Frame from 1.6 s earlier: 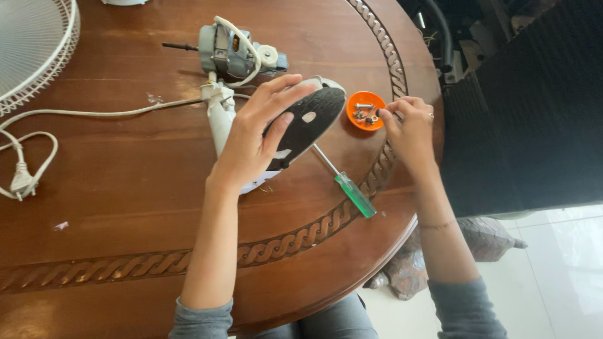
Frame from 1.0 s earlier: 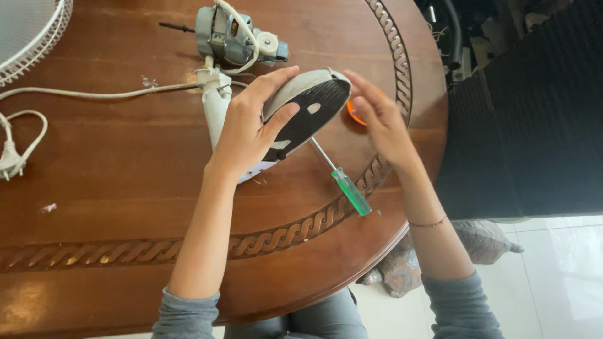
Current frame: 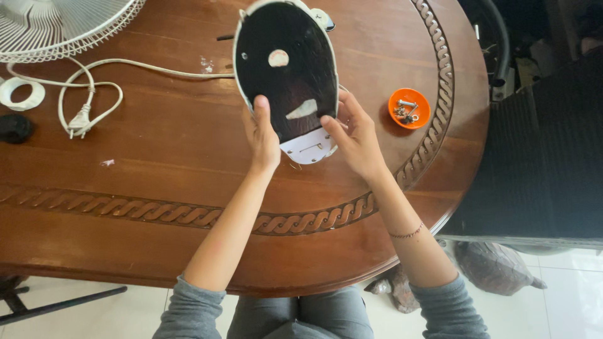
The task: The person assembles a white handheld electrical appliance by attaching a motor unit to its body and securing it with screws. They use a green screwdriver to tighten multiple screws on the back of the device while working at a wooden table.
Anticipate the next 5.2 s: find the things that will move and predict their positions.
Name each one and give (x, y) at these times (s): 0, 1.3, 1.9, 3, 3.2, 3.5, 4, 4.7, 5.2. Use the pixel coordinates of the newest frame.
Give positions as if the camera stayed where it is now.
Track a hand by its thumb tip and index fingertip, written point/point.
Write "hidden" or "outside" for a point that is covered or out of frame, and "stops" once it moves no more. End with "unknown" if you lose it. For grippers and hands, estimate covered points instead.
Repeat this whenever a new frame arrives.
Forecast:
white fan body with black base plate and motor: (288, 83) (270, 75) (273, 72) (279, 74) (279, 74) (282, 73) (292, 75) (290, 76) (285, 71)
green-handled screwdriver: hidden (393, 170) (386, 178) (391, 165) (387, 167) (375, 167) (364, 159) (364, 157) (355, 162)
left hand: (260, 100)/(258, 87) (265, 88)/(260, 75) (269, 87)/(265, 73) (276, 90)/(270, 78) (276, 90)/(268, 75) (279, 88)/(269, 72) (289, 92)/(268, 67) (286, 92)/(267, 66) (280, 85)/(270, 67)
right hand: (322, 119)/(324, 92) (404, 192)/(415, 175) (414, 217)/(433, 195) (424, 193)/(437, 177) (412, 197)/(432, 177) (397, 210)/(413, 174) (396, 200)/(393, 168) (395, 186)/(390, 158) (370, 192)/(382, 157)

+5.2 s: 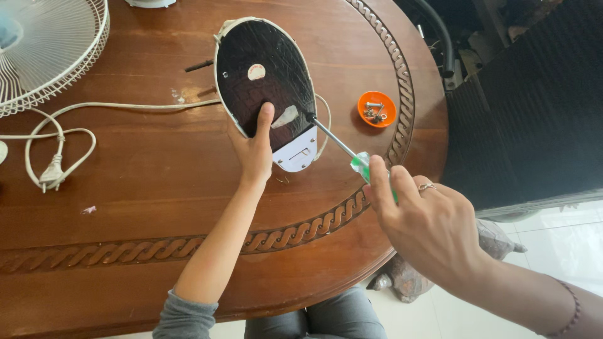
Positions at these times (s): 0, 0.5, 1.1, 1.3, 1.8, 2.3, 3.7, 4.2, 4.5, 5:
white fan body with black base plate and motor: (269, 93) (269, 92) (267, 96) (271, 96) (275, 97) (280, 98) (254, 155) (248, 158) (252, 158) (273, 140)
green-handled screwdriver: (365, 166) (369, 162) (376, 159) (371, 163) (375, 162) (365, 164) (345, 197) (323, 206) (324, 204) (350, 178)
left hand: (268, 107)/(253, 92) (267, 107)/(250, 91) (266, 109)/(250, 93) (269, 110)/(252, 93) (273, 111)/(253, 92) (281, 113)/(257, 90) (242, 177)/(230, 161) (251, 195)/(230, 149) (252, 169)/(234, 142) (272, 152)/(252, 134)
right hand: (374, 191)/(379, 157) (390, 192)/(375, 152) (392, 161)/(385, 175) (376, 185)/(385, 161) (376, 186)/(403, 141) (381, 178)/(386, 149) (352, 221)/(354, 191) (331, 228)/(329, 199) (331, 223)/(331, 197) (360, 196)/(367, 171)

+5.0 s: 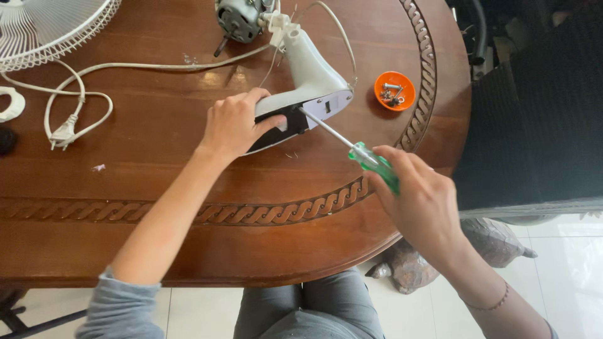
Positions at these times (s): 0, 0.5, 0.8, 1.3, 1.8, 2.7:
green-handled screwdriver: (360, 153) (363, 162) (358, 177) (353, 176) (352, 174) (347, 174)
left hand: (285, 121)/(266, 99) (294, 123)/(277, 102) (295, 124)/(277, 104) (296, 126)/(277, 106) (293, 127)/(281, 102) (291, 128)/(291, 99)
right hand: (367, 174)/(378, 148) (370, 179)/(381, 163) (364, 190)/(374, 176) (360, 189)/(369, 176) (360, 188)/(368, 174) (355, 205)/(353, 176)

